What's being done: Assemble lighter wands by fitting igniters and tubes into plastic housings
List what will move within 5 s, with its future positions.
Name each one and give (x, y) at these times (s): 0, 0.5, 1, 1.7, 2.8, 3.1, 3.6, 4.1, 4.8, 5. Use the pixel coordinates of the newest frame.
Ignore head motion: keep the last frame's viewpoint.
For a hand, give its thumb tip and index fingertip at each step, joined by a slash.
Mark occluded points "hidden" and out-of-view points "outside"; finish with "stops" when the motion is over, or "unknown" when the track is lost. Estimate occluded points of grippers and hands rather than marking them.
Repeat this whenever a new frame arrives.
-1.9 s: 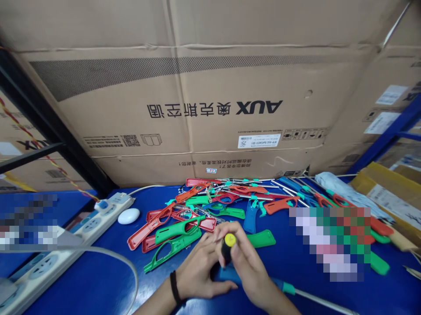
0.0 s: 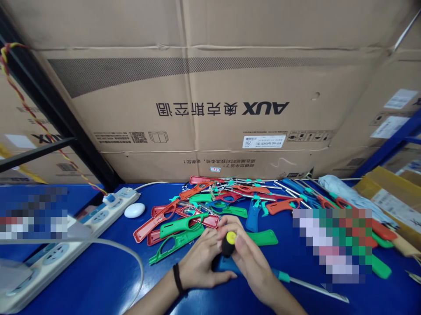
black and yellow screwdriver: (229, 244) (230, 248) (226, 252) (227, 246) (235, 246) (238, 246) (335, 276) (306, 285) (302, 297) (300, 294)
blue lighter wand: (260, 270) (260, 271) (261, 272) (260, 267) (260, 270) (259, 270) (264, 276) (262, 273) (254, 288) (219, 269)
left hand: (234, 274)/(233, 254) (233, 271)/(232, 252) (233, 270)/(228, 257) (233, 271)/(230, 252) (234, 272)/(230, 252) (235, 273)/(233, 251) (233, 276)/(232, 259) (234, 273)/(236, 259) (246, 305)/(242, 272) (208, 297)/(204, 266)
right hand: (236, 236)/(218, 241) (232, 245)/(218, 242) (229, 243)/(217, 240) (233, 243)/(220, 240) unknown

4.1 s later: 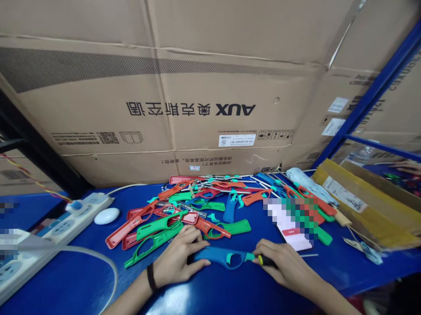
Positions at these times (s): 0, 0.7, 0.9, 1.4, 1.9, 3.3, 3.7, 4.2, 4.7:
black and yellow screwdriver: (268, 261) (263, 269) (262, 267) (260, 262) (259, 259) (267, 235) stops
blue lighter wand: (235, 258) (227, 272) (194, 259) (138, 253) (86, 247) stops
green plastic housing half: (160, 226) (160, 226) (160, 226) (160, 226) (161, 226) (156, 218) (184, 246) (195, 266) (195, 266)
left hand: (211, 263)/(213, 250) (220, 289)/(218, 261) (184, 287)/(181, 261) unknown
right hand: (262, 261)/(256, 262) (252, 271)/(250, 277) unknown

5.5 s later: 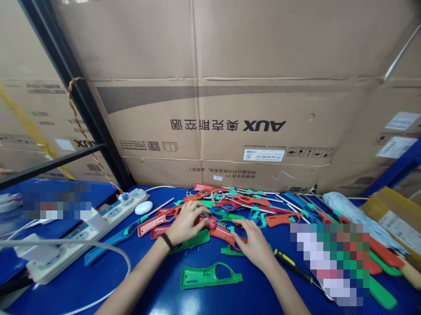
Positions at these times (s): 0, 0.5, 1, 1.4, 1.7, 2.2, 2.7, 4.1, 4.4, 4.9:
metal tube with wires: hidden hidden hidden (249, 195) (234, 228) (234, 239) (237, 244) (252, 283) (254, 282) (255, 280)
left hand: (207, 218)/(210, 215) (208, 224)/(205, 228) (206, 222)/(204, 227) (204, 218)/(206, 213) (193, 222)/(208, 236) (199, 230)/(206, 235) (200, 237)/(204, 230) (208, 272)/(218, 269) (204, 284)/(215, 269) (206, 314)/(211, 262)
right hand: (234, 231)/(231, 224) (245, 221)/(244, 217) (244, 202)/(245, 199) (243, 198)/(240, 196) (229, 229)/(223, 228) (228, 237)/(225, 240) (225, 248)/(221, 244) (238, 284)/(234, 285) (240, 283)/(236, 283) (242, 282)/(237, 282)

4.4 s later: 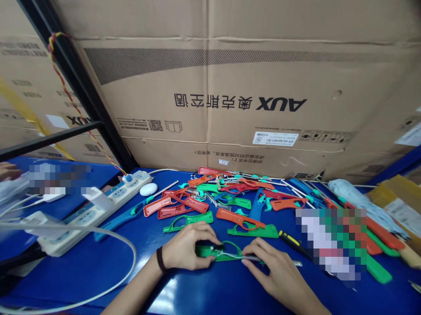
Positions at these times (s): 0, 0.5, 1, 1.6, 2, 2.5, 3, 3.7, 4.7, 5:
green plastic housing half: (217, 252) (217, 252) (216, 253) (216, 253) (215, 253) (216, 251) (216, 251) (217, 251) (226, 259) (226, 259)
metal tube with wires: (261, 259) (262, 258) (260, 257) (258, 258) (255, 253) (253, 255) (250, 246) (254, 250) (267, 261) (268, 260)
left hand: (212, 259)/(223, 247) (216, 285)/(218, 241) (212, 269)/(224, 248) (211, 268)/(222, 249) (212, 267)/(221, 249) (212, 267)/(221, 248) (212, 266)/(221, 247) (214, 267)/(224, 248) (201, 207)/(204, 206) (206, 198)/(209, 197)
right hand: (247, 259)/(243, 260) (248, 258)/(244, 259) (247, 259)/(243, 259) (242, 263)/(242, 260) (236, 257)/(237, 257) (244, 258)/(240, 258) (239, 251)/(231, 251) (235, 248)/(229, 246) (232, 252)/(231, 255) (233, 253)/(232, 255)

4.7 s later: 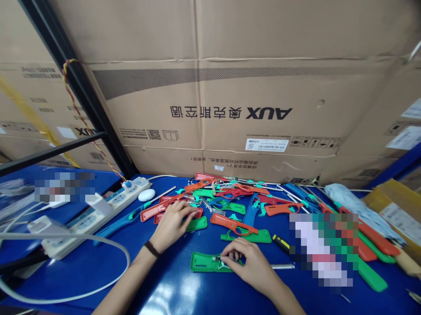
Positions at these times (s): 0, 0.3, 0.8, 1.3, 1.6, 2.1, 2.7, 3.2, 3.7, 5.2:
small silver igniter: hidden hidden (206, 196) (216, 239) (217, 251) stops
left hand: (195, 212)/(198, 211) (201, 203)/(205, 202) (207, 199)/(207, 200) (213, 242)/(220, 236) (214, 254)/(221, 246) (213, 252)/(219, 245) (213, 253)/(221, 247) stops

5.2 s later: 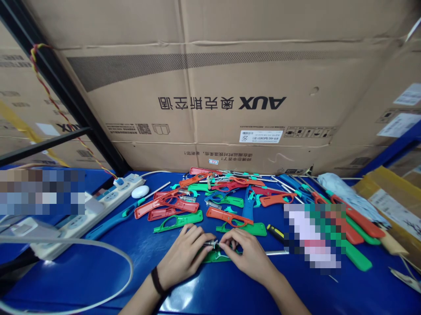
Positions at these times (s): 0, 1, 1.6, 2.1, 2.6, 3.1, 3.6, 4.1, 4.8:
small silver igniter: (210, 243) (212, 244) (204, 256) (202, 256) (201, 254) (203, 254) (205, 253) hidden hidden
left hand: (210, 248)/(216, 241) (210, 248)/(217, 242) (202, 260)/(209, 252) (201, 261)/(208, 252) (198, 258)/(206, 250) (198, 261)/(207, 252) (194, 290)/(207, 258) (209, 261)/(215, 256) (210, 259)/(217, 256)
right hand: (222, 244)/(222, 248) (221, 245)/(221, 249) (221, 255)/(221, 255) (222, 256)/(221, 255) (222, 253)/(222, 254) (222, 252)/(222, 254) (227, 239)/(227, 243) (230, 259)/(229, 254) (228, 258)/(227, 259)

